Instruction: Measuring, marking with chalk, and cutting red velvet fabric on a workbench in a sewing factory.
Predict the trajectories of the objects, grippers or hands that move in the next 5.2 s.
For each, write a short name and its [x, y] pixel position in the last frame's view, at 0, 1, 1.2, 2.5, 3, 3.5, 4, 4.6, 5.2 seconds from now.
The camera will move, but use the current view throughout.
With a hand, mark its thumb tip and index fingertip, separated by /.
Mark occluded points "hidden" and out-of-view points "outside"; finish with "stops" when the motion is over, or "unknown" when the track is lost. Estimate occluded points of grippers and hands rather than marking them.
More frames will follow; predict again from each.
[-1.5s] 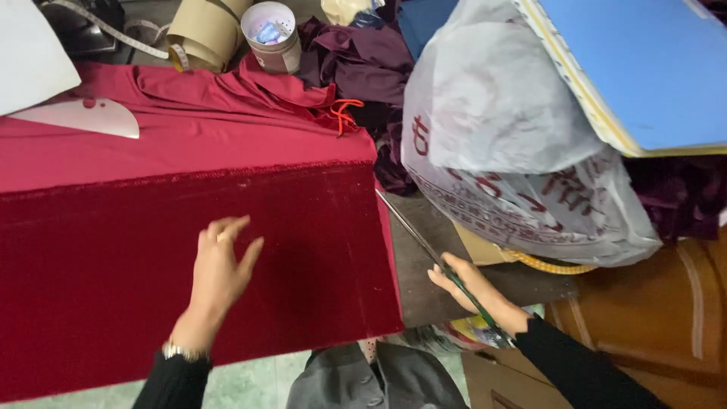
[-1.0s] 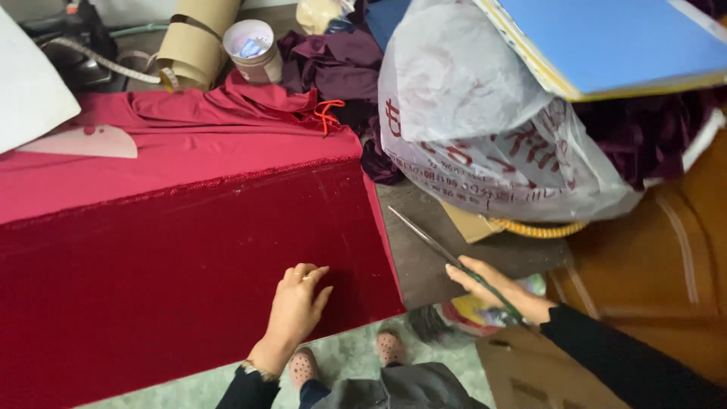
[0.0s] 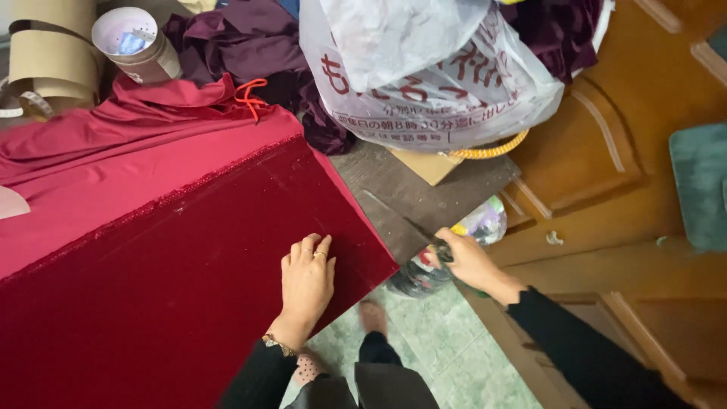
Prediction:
green-handled tailor's scissors: [432, 240] [382, 170] [369, 161] stops
left hand: [332, 262]/[327, 240] [315, 230]/[306, 209] [323, 227]/[320, 207] [332, 244]/[328, 239] [344, 242]/[342, 229] [338, 246]/[335, 232] [334, 249]/[331, 234] [332, 246]/[301, 220] [281, 257]/[237, 239]
right hand: [432, 260]/[431, 245] [406, 205]/[406, 178] [373, 204]/[352, 198] [368, 212]/[352, 213] [357, 217]/[346, 217] [358, 217]/[347, 217] [359, 219]/[348, 219] [348, 229]/[337, 219] [327, 202]/[313, 200]

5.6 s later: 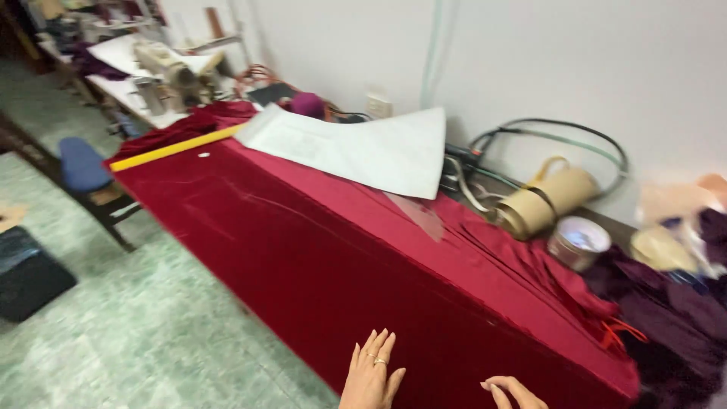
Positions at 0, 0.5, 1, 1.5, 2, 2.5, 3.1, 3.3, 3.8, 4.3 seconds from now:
red velvet fabric: [352, 273] [352, 273] [352, 273] [352, 273] [352, 273] [352, 273] [175, 148] [172, 155] [135, 118] [129, 114]
left hand: [403, 370]/[391, 336] [273, 347]/[272, 329] [189, 358]/[193, 345] [156, 328]/[162, 319] [151, 266]/[156, 256] [122, 178]/[128, 178] [136, 145]/[143, 147] [136, 149]/[144, 149] [124, 127]/[132, 128] [134, 76]/[139, 60]
right hand: [494, 387]/[483, 385] [358, 340]/[351, 347] [264, 324]/[259, 332] [210, 268]/[208, 277] [192, 196]/[190, 202] [172, 128]/[173, 135] [191, 106]/[201, 109] [196, 117]/[194, 114] [150, 59]/[150, 62] [146, 59]/[152, 60]

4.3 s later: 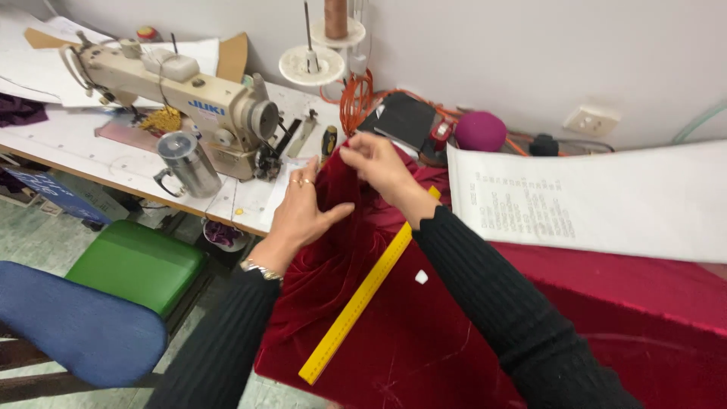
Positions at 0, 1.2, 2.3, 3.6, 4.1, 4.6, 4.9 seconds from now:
red velvet fabric: [403, 307] [471, 293] [451, 282] [428, 252] [408, 260] [392, 264] [381, 218]
left hand: [352, 210]/[316, 157] [331, 205]/[335, 205] [323, 262]/[321, 265] [362, 149]/[362, 151] [359, 190]/[365, 179] [326, 199]/[342, 191] [352, 160]/[358, 167]
right hand: [339, 154]/[345, 150] [398, 261]/[392, 263] [356, 196]/[352, 196] [335, 195]/[330, 191] [354, 201]/[356, 196] [371, 203]/[374, 199] [348, 165]/[367, 161]

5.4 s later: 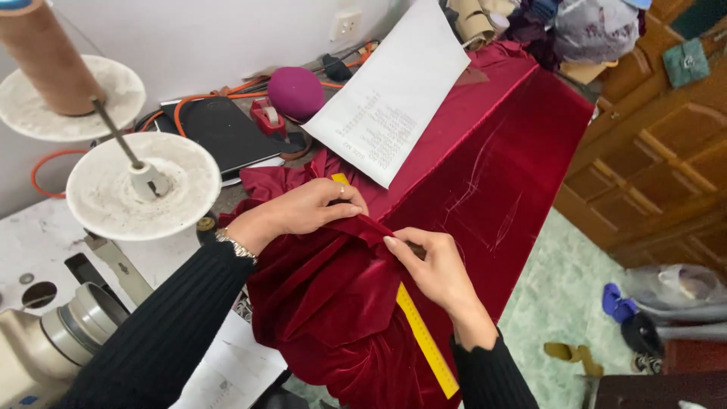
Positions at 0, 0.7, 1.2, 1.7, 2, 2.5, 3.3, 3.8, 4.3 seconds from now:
red velvet fabric: [415, 216] [375, 240] [372, 241] [374, 242] [367, 240] [367, 238] [382, 221] [400, 232] [421, 200]
left hand: [363, 211]/[367, 215] [336, 189]/[344, 187] [351, 149]/[361, 148] [347, 150]/[355, 151] [331, 146]/[342, 151] [335, 159]/[344, 162] [297, 208]/[307, 211] [336, 264]/[326, 242] [380, 218]/[357, 209]
right hand: [386, 242]/[378, 243] [411, 225]/[408, 235] [436, 235]/[435, 244] [435, 235]/[435, 240] [420, 229]/[422, 238] [411, 230]/[409, 232] [388, 284]/[384, 286] [406, 229]/[402, 216] [367, 248]/[368, 196]

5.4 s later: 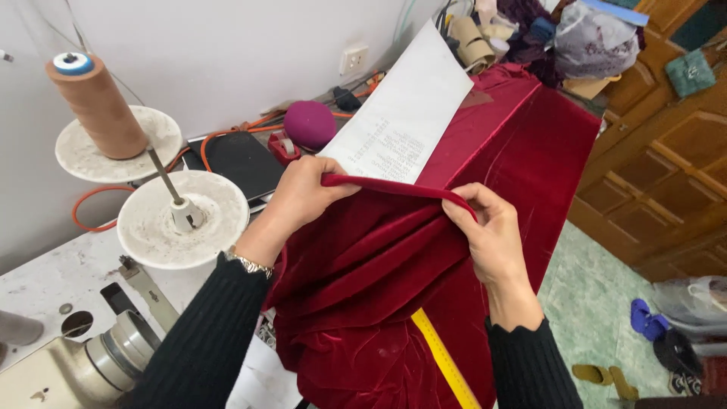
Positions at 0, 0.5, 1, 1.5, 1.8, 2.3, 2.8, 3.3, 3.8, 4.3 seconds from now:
red velvet fabric: [420, 244] [417, 239] [411, 240] [419, 252] [416, 242] [418, 227] [414, 227] [410, 231] [405, 248] [423, 246]
left hand: [357, 188]/[349, 182] [317, 122]/[319, 120] [340, 149]/[336, 152] [340, 156]/[339, 136] [351, 117]/[352, 117] [339, 119]/[343, 121] [324, 108]/[328, 111] [298, 118]/[305, 122] [372, 140]/[379, 137] [378, 262]/[382, 231]
right hand: [438, 202]/[442, 196] [466, 206]/[470, 203] [457, 252]/[474, 257] [468, 248]/[464, 235] [485, 217]/[491, 211] [511, 210]/[517, 204] [513, 201]/[517, 197] [500, 192]/[504, 186] [453, 243]/[454, 196] [455, 177]/[456, 171]

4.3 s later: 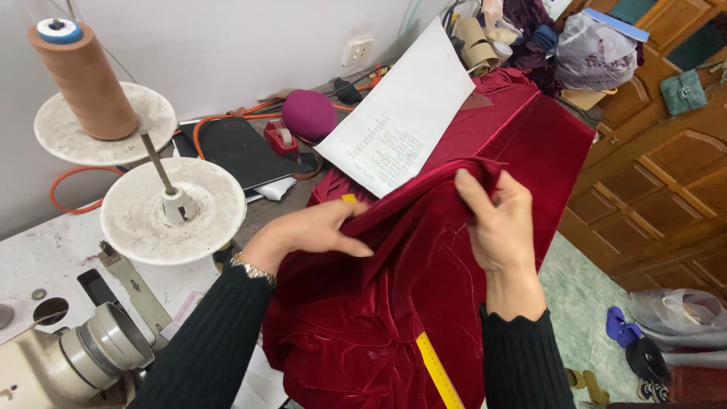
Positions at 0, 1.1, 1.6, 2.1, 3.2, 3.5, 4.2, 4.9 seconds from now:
red velvet fabric: [420, 244] [396, 241] [406, 239] [400, 228] [397, 228] [399, 228] [395, 229] [400, 238]
left hand: [373, 258]/[379, 226] [357, 237]/[346, 209] [328, 181]/[338, 177] [328, 153]/[335, 148] [347, 176]/[347, 149] [344, 161]/[343, 157] [322, 122]/[332, 137] [341, 142]/[348, 155]
right hand: [459, 176]/[460, 169] [404, 188]/[388, 197] [433, 199]/[421, 197] [479, 216]/[464, 200] [472, 230]/[461, 211] [471, 229]/[460, 210] [461, 229]/[464, 219] [463, 221]/[458, 216]

